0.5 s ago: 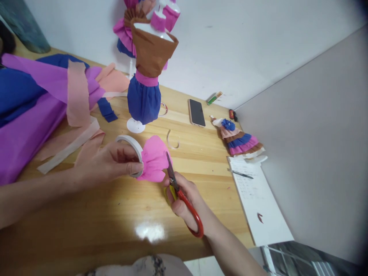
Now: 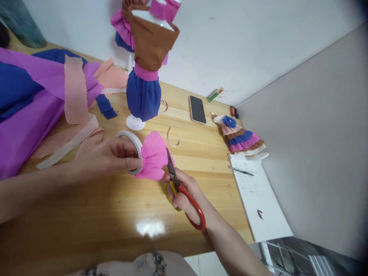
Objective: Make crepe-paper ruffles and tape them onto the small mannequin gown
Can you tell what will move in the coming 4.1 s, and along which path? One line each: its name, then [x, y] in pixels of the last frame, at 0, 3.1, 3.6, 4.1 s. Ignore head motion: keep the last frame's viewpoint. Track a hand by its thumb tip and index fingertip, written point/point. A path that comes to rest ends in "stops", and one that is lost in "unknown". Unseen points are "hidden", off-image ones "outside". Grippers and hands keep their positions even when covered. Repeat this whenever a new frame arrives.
white tape roll: [129, 152] [132, 159] [132, 159] [133, 163]
pink crepe-paper ruffle: [153, 156] [155, 165] [155, 167] [154, 172]
left hand: [143, 162]/[137, 169] [146, 172]/[142, 178] [145, 171]/[141, 177] [145, 175]/[140, 181]
right hand: [174, 197]/[165, 185] [174, 190]/[165, 186] [178, 202]/[169, 192] [178, 204]/[167, 189]

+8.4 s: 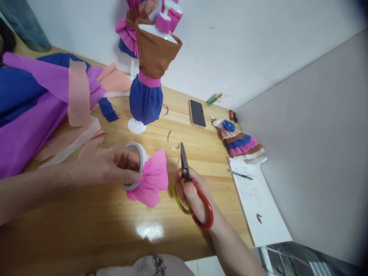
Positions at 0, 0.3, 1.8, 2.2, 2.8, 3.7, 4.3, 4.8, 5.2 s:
red and yellow scissors: [187, 180] [186, 171] [164, 198] stops
white tape roll: [133, 165] [126, 145] [91, 131] [28, 78] [83, 128] [117, 159] [110, 153] [111, 149] [117, 147]
pink crepe-paper ruffle: [152, 179] [142, 155] [116, 155] [77, 102] [101, 147] [119, 182] [125, 172] [130, 164] [137, 159]
thin curled paper scrap: [171, 144] [171, 144] [169, 141] [170, 137] [180, 140] [183, 143] stops
left hand: [143, 179]/[133, 186] [131, 156]/[134, 158] [99, 154]/[104, 163] [41, 104]/[83, 103] unknown
right hand: [182, 181]/[177, 183] [171, 177]/[177, 167] [172, 145]/[172, 147] [174, 141]/[173, 146] [178, 137]/[185, 144] [139, 171]/[142, 170] [141, 171]/[143, 177] [141, 171]/[145, 168] [145, 163]/[150, 165]

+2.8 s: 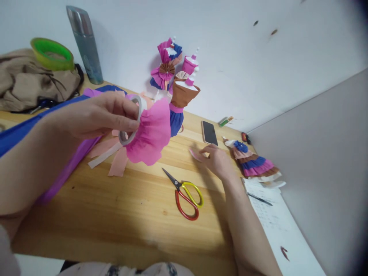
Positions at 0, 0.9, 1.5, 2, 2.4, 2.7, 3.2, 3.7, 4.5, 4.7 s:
white tape roll: [138, 135] [149, 161] [145, 155] [146, 152] [150, 152] [150, 150] [152, 150] [151, 147] [151, 150] [150, 151]
pink crepe-paper ruffle: [145, 149] [148, 179] [153, 172] [158, 166] [163, 163] [164, 161] [166, 159] [166, 156] [166, 159] [164, 160]
right hand: [194, 151]/[200, 159] [165, 171]/[164, 174] [168, 171]/[165, 179] [167, 172]/[167, 172] [170, 166]/[171, 170] [174, 163]/[176, 171] [170, 166]/[172, 170] [168, 164]/[174, 171] [176, 160]/[178, 168] [178, 160]/[179, 167]

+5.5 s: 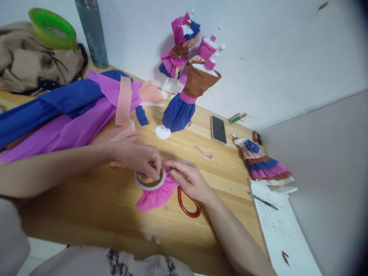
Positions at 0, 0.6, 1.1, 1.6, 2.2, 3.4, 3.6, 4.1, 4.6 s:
white tape roll: [150, 176] [148, 173] [174, 154] [178, 146] [175, 148] [176, 148] [175, 147] [176, 146] [182, 141]
pink crepe-paper ruffle: [159, 194] [152, 197] [165, 165] [166, 156] [163, 162] [164, 160] [164, 159] [164, 154] [169, 147]
left hand: [154, 176]/[144, 181] [155, 157]/[148, 163] [155, 135]/[151, 138] unknown
right hand: [169, 171]/[158, 166] [162, 176]/[156, 179] [179, 165]/[177, 167] [182, 158]/[178, 157] [179, 161]/[175, 161] [179, 158]/[175, 158] [179, 158]/[175, 158] [180, 155]/[174, 156] [185, 146]/[181, 150]

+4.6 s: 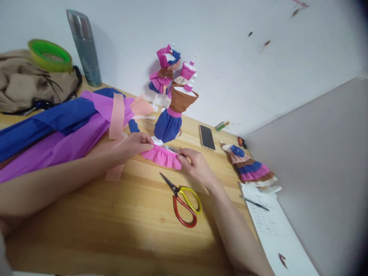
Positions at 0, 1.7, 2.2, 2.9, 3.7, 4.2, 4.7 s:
white tape roll: [174, 151] [182, 146] [181, 147] [174, 151] [176, 150] [176, 148] [171, 151]
pink crepe-paper ruffle: [162, 157] [162, 147] [161, 148] [157, 149] [158, 148] [159, 146] [156, 151]
left hand: [153, 147]/[151, 148] [155, 140]/[150, 144] [154, 140]/[149, 143] [153, 139]/[151, 140] [151, 136]/[151, 136] stops
right hand: [177, 156]/[174, 159] [178, 148]/[180, 154] [178, 150]/[179, 156] [171, 154]/[173, 159] [170, 152]/[173, 157] [172, 151]/[174, 155] [167, 155]/[170, 160]

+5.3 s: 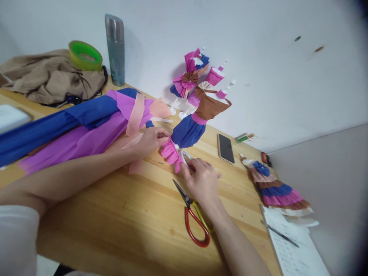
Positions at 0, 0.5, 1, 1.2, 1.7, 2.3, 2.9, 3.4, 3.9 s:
left hand: [166, 139]/[169, 140] [168, 138]/[171, 129] [168, 137]/[171, 129] [168, 137]/[171, 129] [169, 136]/[172, 130] [172, 138]/[173, 130] [170, 137]/[172, 131] [172, 142]/[175, 133] [172, 142]/[176, 133]

